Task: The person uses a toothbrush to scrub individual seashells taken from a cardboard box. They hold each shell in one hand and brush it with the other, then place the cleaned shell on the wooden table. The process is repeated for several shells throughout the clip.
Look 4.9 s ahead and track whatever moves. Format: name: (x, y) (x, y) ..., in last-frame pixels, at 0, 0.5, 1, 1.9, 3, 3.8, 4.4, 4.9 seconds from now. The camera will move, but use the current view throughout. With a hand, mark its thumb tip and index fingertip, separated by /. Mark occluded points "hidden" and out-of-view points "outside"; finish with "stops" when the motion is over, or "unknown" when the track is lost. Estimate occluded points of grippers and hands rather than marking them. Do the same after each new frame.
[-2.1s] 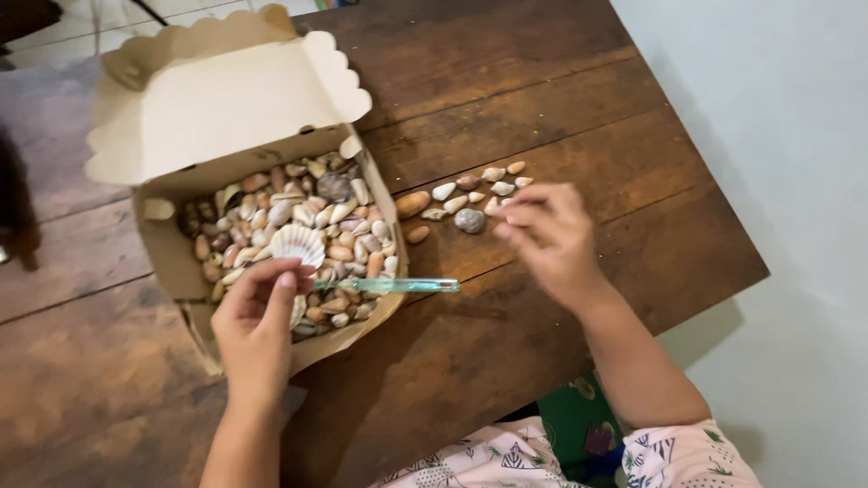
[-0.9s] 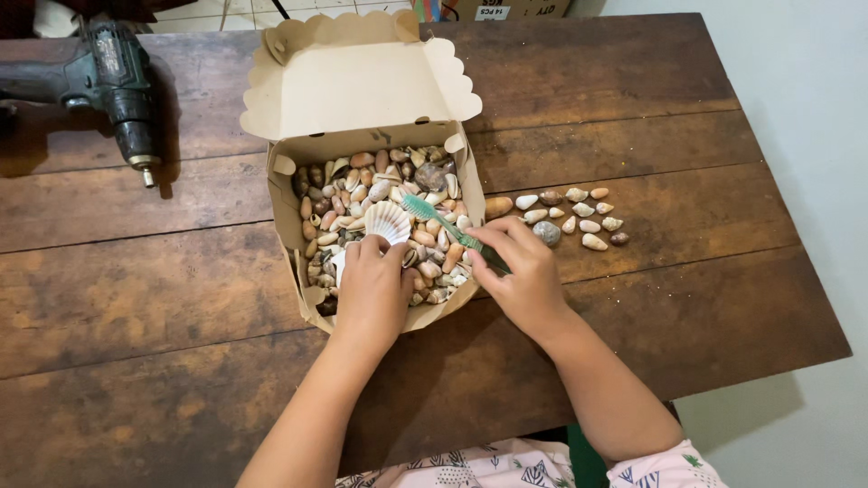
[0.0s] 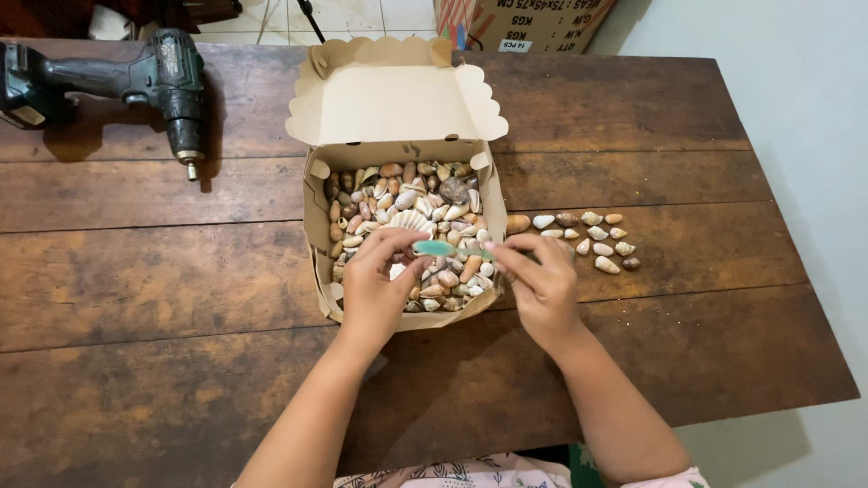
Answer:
green toothbrush: (472, 252) (481, 254) (491, 242) (478, 252) (487, 248) stops
left hand: (430, 259)/(425, 234) (442, 269)/(437, 244) (438, 269)/(430, 243) (438, 269)/(433, 244) (436, 267)/(431, 244) (435, 263)/(426, 257) (444, 265)/(427, 269) (440, 263)/(433, 251)
right hand: (499, 261)/(491, 252) (512, 251)/(496, 250) (520, 244)/(509, 239) (503, 257)/(496, 247) (509, 252)/(502, 245) (503, 255)/(493, 244) stops

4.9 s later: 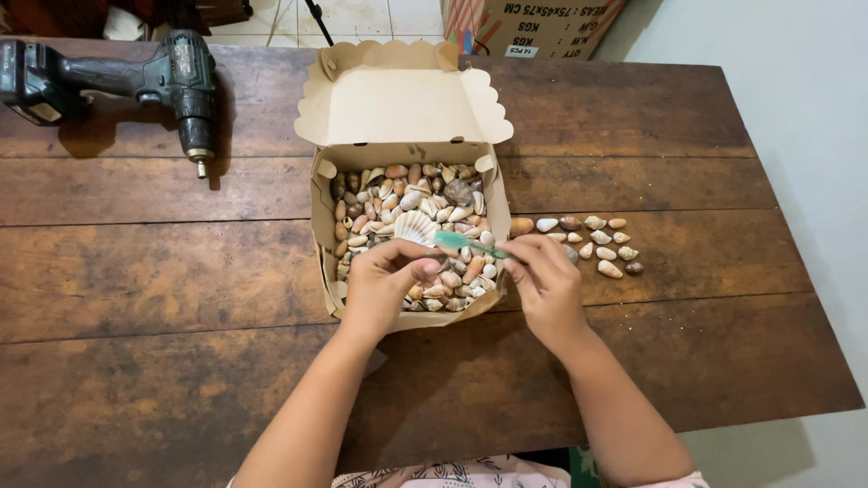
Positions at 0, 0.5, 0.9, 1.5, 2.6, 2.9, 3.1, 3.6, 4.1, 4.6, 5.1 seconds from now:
green toothbrush: (486, 248) (472, 253) (474, 254) (464, 263) (477, 246) (476, 249) (469, 257) (474, 263) (472, 258) (482, 250) (478, 248)
small dark brown seashell: (437, 258) (428, 248) (423, 242) (416, 242) (428, 245) (429, 247) (424, 247) (419, 238) (424, 245) stops
left hand: (443, 264)/(436, 253) (422, 246)/(427, 237) (415, 241)/(425, 237) (406, 242)/(417, 229) (421, 251)/(424, 236) (420, 249)/(425, 238) (415, 247)/(422, 236) (408, 242)/(414, 229) (415, 244)/(422, 231) (421, 248)/(425, 239) (418, 245)/(427, 229)
right hand: (506, 258)/(497, 248) (488, 270)/(480, 255) (487, 270)/(482, 257) (485, 277)/(479, 266) (496, 266)/(488, 255) (493, 266)/(488, 255) (486, 272)/(479, 260) (491, 272)/(488, 265) (490, 272)/(485, 263) (498, 266)/(491, 257) (494, 266)/(487, 256)

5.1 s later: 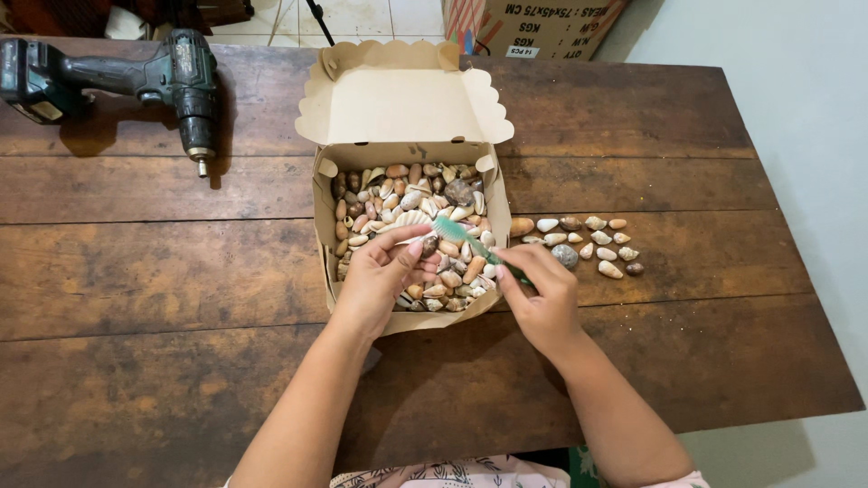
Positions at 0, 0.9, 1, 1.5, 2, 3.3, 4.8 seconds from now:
green toothbrush: (479, 248) (477, 250) (475, 252) (473, 255) (469, 252) (490, 273) (467, 264)
small dark brown seashell: (430, 245) (431, 246) (430, 246) (432, 251) (429, 247) (593, 224) hidden
right hand: (495, 265)/(488, 255) (497, 265)/(490, 257) (494, 267)/(488, 260) (490, 271)/(485, 263) (494, 273)/(481, 267) (562, 238)/(580, 216) (502, 270)/(502, 261)

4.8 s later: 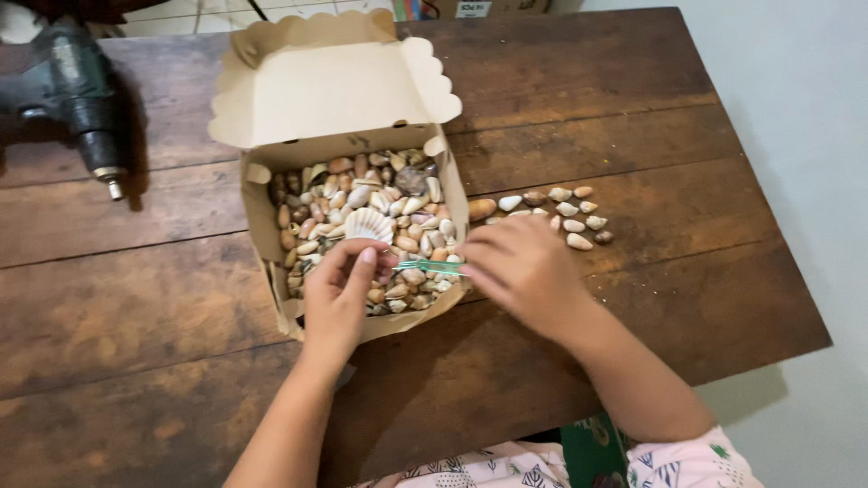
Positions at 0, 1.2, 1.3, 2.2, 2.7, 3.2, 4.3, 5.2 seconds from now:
green toothbrush: (423, 266) (467, 227) (470, 221) (428, 260) (416, 277) (450, 262) (444, 272) (435, 279)
left hand: (370, 251)/(385, 247) (436, 256)/(439, 246) (430, 259)/(432, 253) (369, 274)/(341, 230) (367, 273)/(335, 236) (360, 268)/(329, 244) (372, 277)/(345, 243) (375, 276)/(346, 244)
right hand: (461, 267)/(461, 257) (488, 251)/(487, 236) (491, 245)/(488, 231) (451, 285)/(443, 267) (443, 295)/(433, 287) (478, 281)/(470, 270) (475, 288)/(466, 280) (467, 292)/(456, 283)

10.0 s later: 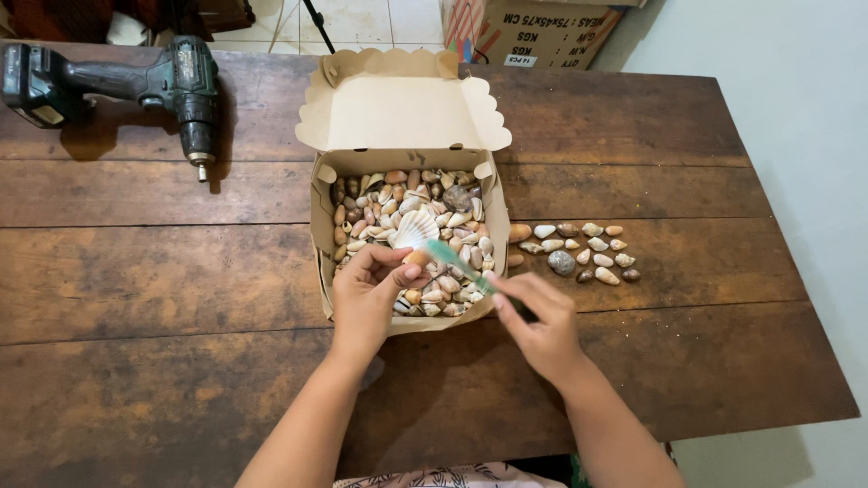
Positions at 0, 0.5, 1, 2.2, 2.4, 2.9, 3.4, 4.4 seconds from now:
green toothbrush: (475, 275) (475, 270) (478, 272) (471, 277) (469, 277) (462, 288) (468, 280) (469, 280)
left hand: (417, 266)/(409, 252) (404, 253)/(402, 247) (390, 246)/(395, 253) (415, 259)/(409, 234) (422, 267)/(410, 237) (422, 273)/(409, 257) (424, 274)/(411, 259) (427, 279)/(405, 236)

